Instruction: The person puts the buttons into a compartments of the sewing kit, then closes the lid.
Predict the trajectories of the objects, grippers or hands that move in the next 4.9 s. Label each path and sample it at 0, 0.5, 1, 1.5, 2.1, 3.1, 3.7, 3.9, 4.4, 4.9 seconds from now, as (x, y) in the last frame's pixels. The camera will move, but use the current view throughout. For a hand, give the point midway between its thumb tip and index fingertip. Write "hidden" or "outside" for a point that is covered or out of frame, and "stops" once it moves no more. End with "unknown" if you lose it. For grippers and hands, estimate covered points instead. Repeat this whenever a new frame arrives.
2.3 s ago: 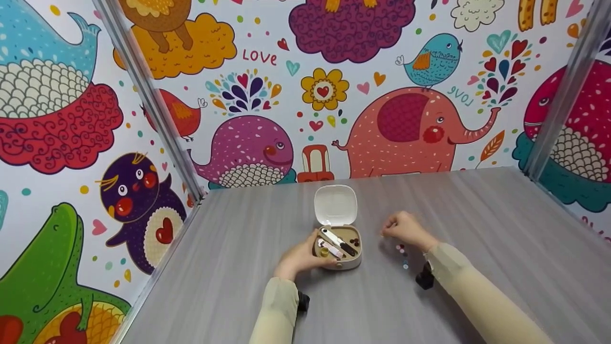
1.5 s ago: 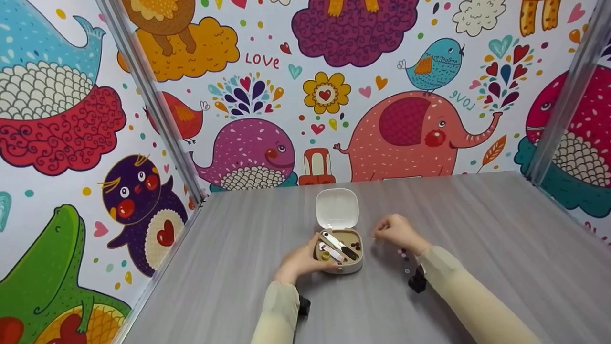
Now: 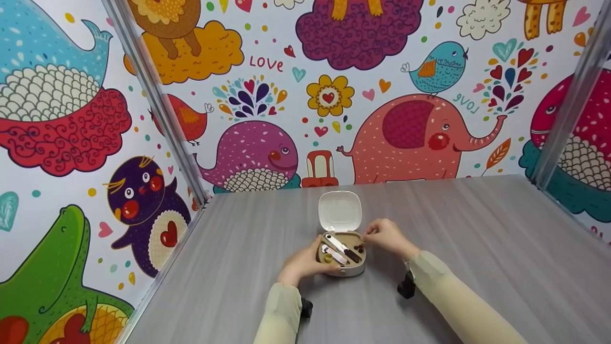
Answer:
right hand: (364, 244) (360, 245) (358, 246) (354, 247) (352, 248) (355, 246) (384, 238) (392, 240) (400, 247) (399, 247)

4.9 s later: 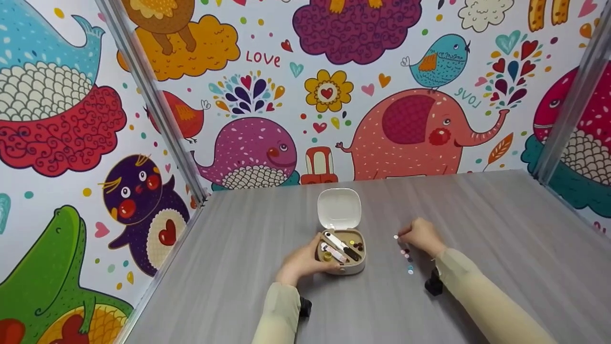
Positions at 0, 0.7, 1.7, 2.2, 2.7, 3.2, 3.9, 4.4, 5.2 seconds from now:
dark brown button: (400, 238) (400, 238) (400, 235) (396, 226) (388, 228) (378, 232) (366, 235) (359, 237) (357, 240)
right hand: (399, 245) (401, 247) (402, 241) (400, 232) (391, 233) (381, 237) (367, 239) (361, 242) (358, 244)

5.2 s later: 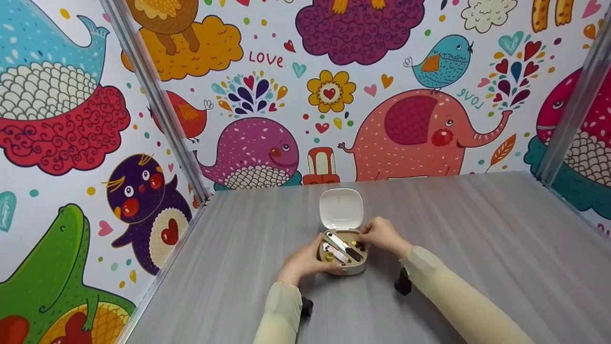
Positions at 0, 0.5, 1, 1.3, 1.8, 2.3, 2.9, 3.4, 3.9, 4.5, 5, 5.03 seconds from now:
white button: (397, 238) (397, 238) (397, 238) (397, 238) (397, 238) (397, 238) (398, 238) (397, 241) (392, 235) (382, 234) (374, 233) (373, 233)
right hand: (360, 245) (362, 242) (382, 236) (392, 239) (398, 242) (398, 243) (400, 245) (400, 246) (396, 240) (384, 239) (377, 239) (376, 239)

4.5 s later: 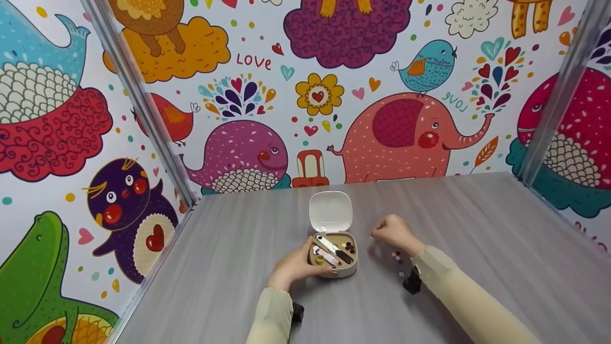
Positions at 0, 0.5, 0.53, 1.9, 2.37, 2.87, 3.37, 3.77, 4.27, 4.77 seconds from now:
white button: (371, 236) (363, 236) (363, 235) (350, 235) (347, 238) (344, 239) (341, 238) (340, 241) stops
right hand: (374, 241) (366, 241) (366, 241) (350, 244) (349, 246) (345, 246) (342, 247) (342, 246) (365, 240) (393, 251)

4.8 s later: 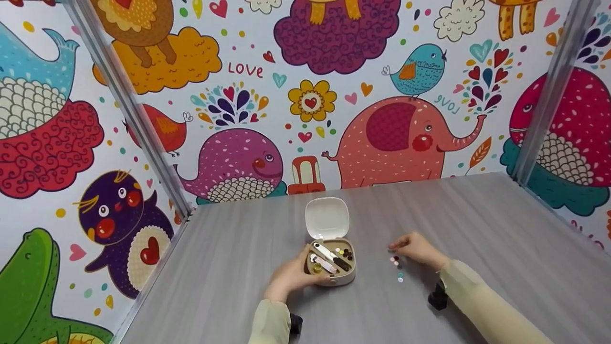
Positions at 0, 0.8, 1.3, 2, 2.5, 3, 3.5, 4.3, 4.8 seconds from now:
dark red button: (396, 257) (396, 257) (395, 258) (396, 258) (396, 254) (394, 247) (394, 243) (388, 241) (382, 245)

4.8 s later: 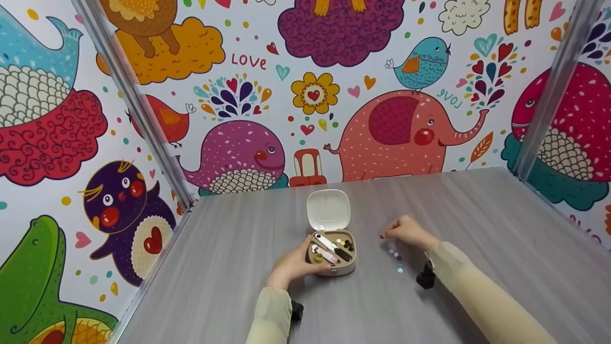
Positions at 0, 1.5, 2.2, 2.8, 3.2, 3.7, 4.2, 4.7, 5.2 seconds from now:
dark red button: (382, 237) (367, 236) (362, 235) (355, 235) (351, 235) (346, 235) stops
right hand: (383, 242) (368, 242) (364, 240) (357, 240) (353, 241) (346, 241) stops

